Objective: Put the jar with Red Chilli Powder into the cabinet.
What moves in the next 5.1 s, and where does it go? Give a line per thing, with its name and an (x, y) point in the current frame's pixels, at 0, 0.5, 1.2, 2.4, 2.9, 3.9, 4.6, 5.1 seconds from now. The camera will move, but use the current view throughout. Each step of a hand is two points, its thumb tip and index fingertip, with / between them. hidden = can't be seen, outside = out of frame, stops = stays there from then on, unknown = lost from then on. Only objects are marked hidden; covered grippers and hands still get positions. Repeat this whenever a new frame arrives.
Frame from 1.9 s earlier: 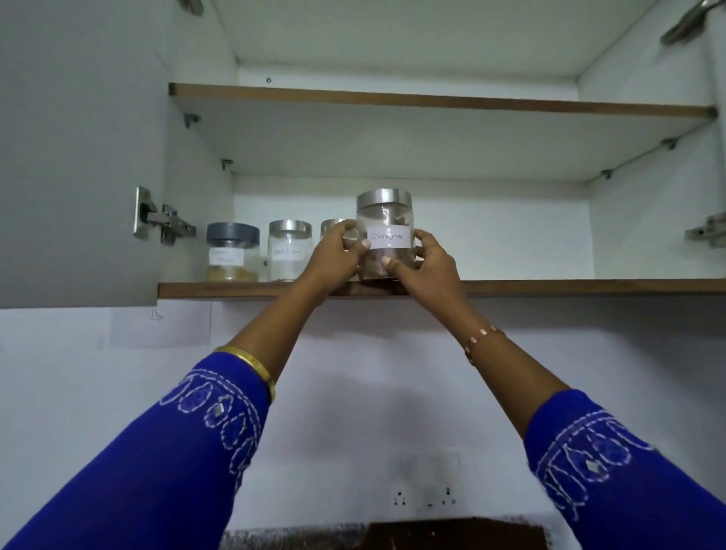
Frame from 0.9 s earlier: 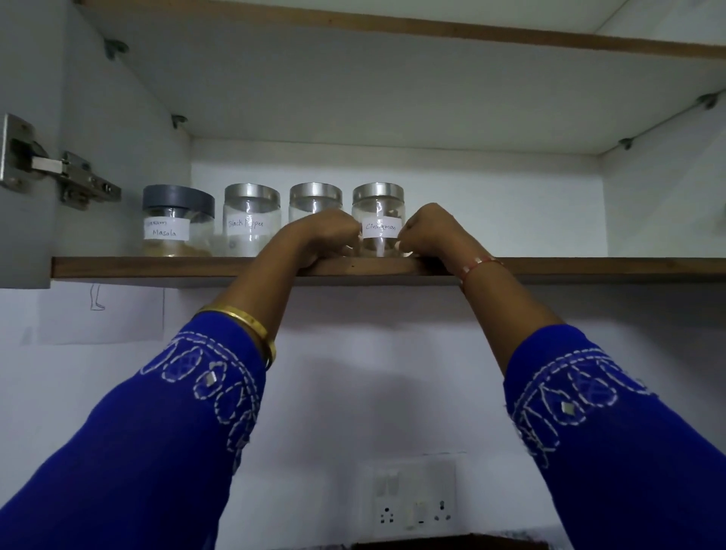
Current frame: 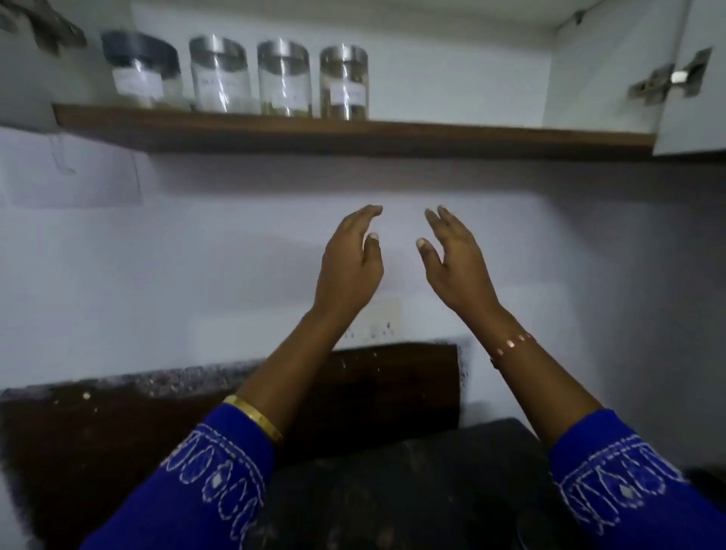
red chilli powder jar: hidden outside outside (426, 516) (366, 520) (469, 417) (497, 68) (417, 65)
left hand: (373, 232)/(378, 204) (482, 486)/(485, 449) outside (404, 535)/(412, 476) (324, 492)/(357, 478) (427, 415)/(425, 393) (460, 72)/(448, 76) (400, 72)/(384, 54)
right hand: (419, 238)/(427, 207) (553, 508)/(561, 474) outside (435, 547)/(445, 503) outside/(410, 480) (460, 443)/(476, 383) (477, 114)/(494, 73) (410, 94)/(421, 65)

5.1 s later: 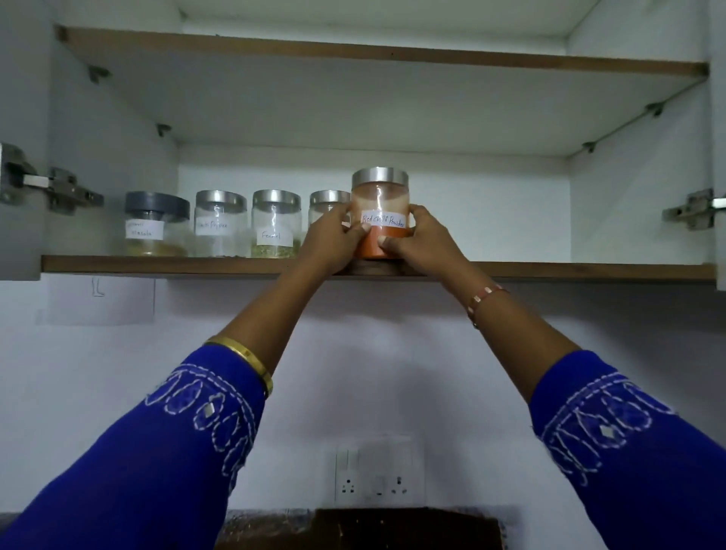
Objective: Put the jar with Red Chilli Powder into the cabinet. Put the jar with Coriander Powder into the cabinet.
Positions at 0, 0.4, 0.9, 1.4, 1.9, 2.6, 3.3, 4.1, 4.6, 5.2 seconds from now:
grey-lidded coriander powder jar: hidden hidden hidden hidden hidden hidden outside outside (476, 528) (465, 190)
left hand: (368, 218)/(358, 201) (370, 251)/(365, 229) (365, 241)/(371, 233) (399, 365)/(411, 331) outside outside outside outside (414, 544)/(418, 495) (432, 199)/(424, 190)
right hand: (381, 237)/(397, 208) (395, 246)/(410, 222) (414, 237)/(410, 249) (481, 370)/(478, 338) outside unknown

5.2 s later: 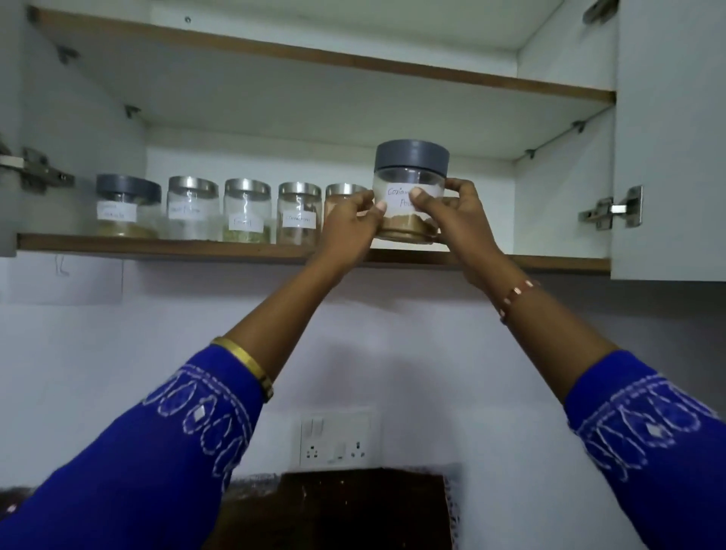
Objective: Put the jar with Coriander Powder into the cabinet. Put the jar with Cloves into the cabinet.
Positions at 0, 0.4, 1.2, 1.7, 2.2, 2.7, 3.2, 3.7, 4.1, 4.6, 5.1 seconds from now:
grey-lidded coriander powder jar: (408, 192) (398, 212) (395, 222) stops
left hand: (382, 198)/(378, 189) (389, 221)/(371, 202) (373, 234)/(370, 228) (372, 236)/(371, 228) (374, 232)/(374, 227) (376, 233)/(388, 212) (428, 503)/(436, 469) outside outside outside outside
right hand: (412, 188)/(434, 178) (403, 211)/(422, 210) (413, 235)/(416, 238) (379, 228)/(399, 226) (393, 232)/(398, 232) (427, 237)/(443, 217) (524, 546)/(530, 506) outside outside outside outside

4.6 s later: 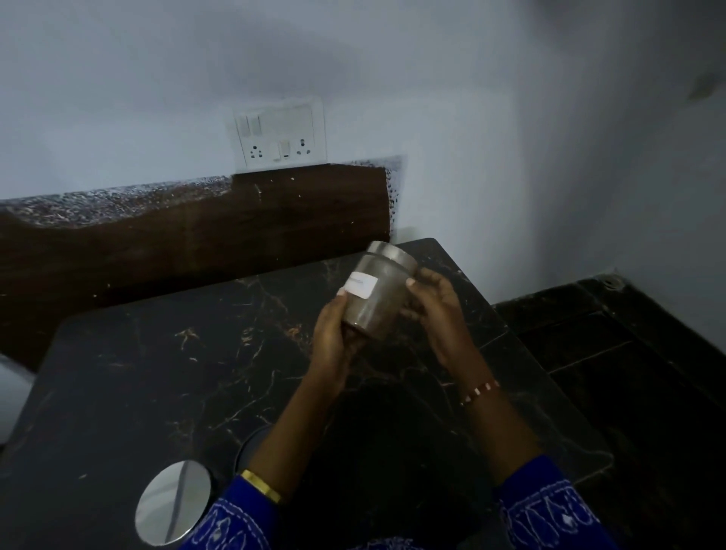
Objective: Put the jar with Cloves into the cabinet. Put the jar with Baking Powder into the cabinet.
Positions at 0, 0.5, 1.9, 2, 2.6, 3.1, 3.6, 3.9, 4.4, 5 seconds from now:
steel-lidded cinnamon jar: (378, 289) (332, 273) outside outside outside outside outside stops
grey-lidded black pepper jar: (250, 451) (250, 451) (250, 451) (250, 451) (250, 451) (250, 451) (250, 451) (250, 451) (250, 451) (259, 489)
left hand: (346, 293)/(355, 291) (333, 296)/(312, 265) outside outside outside outside outside outside (278, 267)/(278, 242) (241, 420)/(247, 395)
right hand: (407, 281)/(412, 268) (361, 273)/(358, 262) outside outside outside outside outside outside (364, 287)/(364, 257) (267, 506)/(276, 413)

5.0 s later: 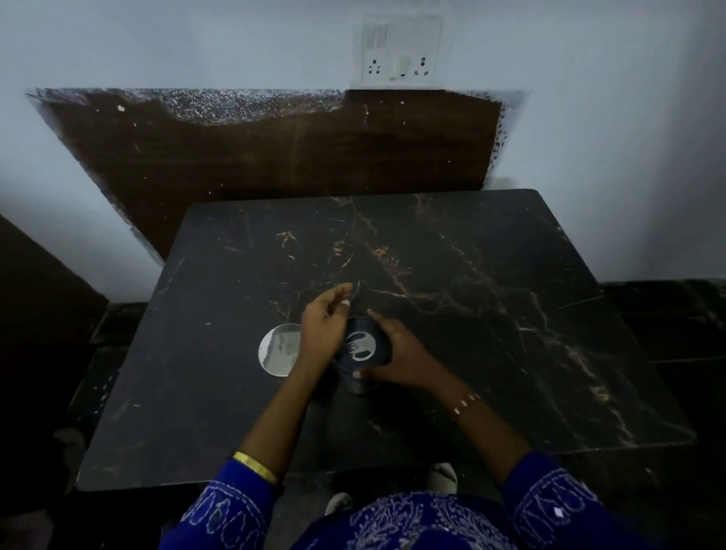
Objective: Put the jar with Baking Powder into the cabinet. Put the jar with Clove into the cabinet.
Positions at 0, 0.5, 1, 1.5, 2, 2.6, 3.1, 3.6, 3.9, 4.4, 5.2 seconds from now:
grey-lidded black pepper jar: (360, 354) (385, 310) (412, 258) (460, 219) (538, 164) outside hidden outside outside outside outside
left hand: (344, 302)/(349, 285) (351, 280)/(367, 275) (392, 263)/(402, 255) (419, 230)/(424, 224) (520, 195)/(498, 164) (637, 2)/outside unknown
right hand: (355, 376)/(367, 309) (394, 304)/(417, 271) (463, 234)/(447, 233) (496, 214)/(456, 216) (551, 160)/(537, 162) outside unknown

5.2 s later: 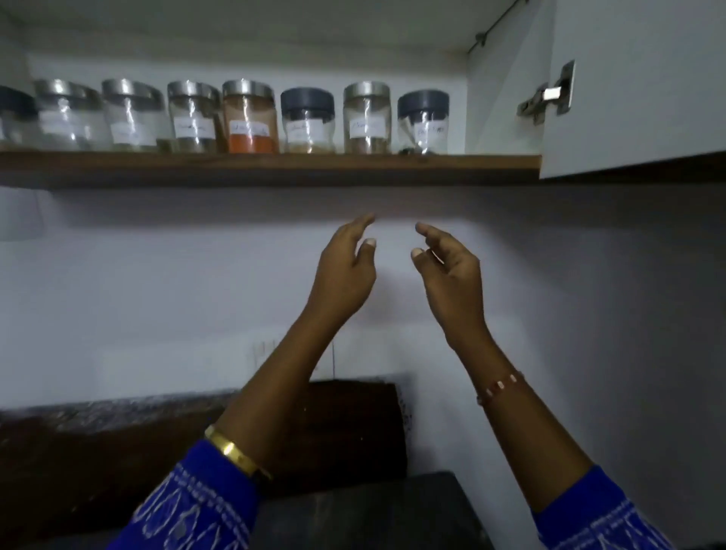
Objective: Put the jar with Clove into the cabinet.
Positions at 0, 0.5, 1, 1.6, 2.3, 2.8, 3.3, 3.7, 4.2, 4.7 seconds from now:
steel-lidded cloves jar: outside outside outside outside outside (326, 544) (437, 293) (500, 114) (486, 104) (483, 116)
left hand: (369, 235)/(372, 208) (155, 488)/(175, 445) outside outside outside outside/(315, 528) (413, 310)/(396, 280) (483, 136)/(458, 110) (478, 118)/(456, 95) (468, 144)/(463, 124)
right hand: (415, 248)/(418, 222) (222, 533)/(239, 482) outside outside outside (354, 527)/(375, 476) (450, 284)/(469, 257) (500, 108)/(521, 94) (484, 96)/(505, 90) (486, 136)/(508, 117)

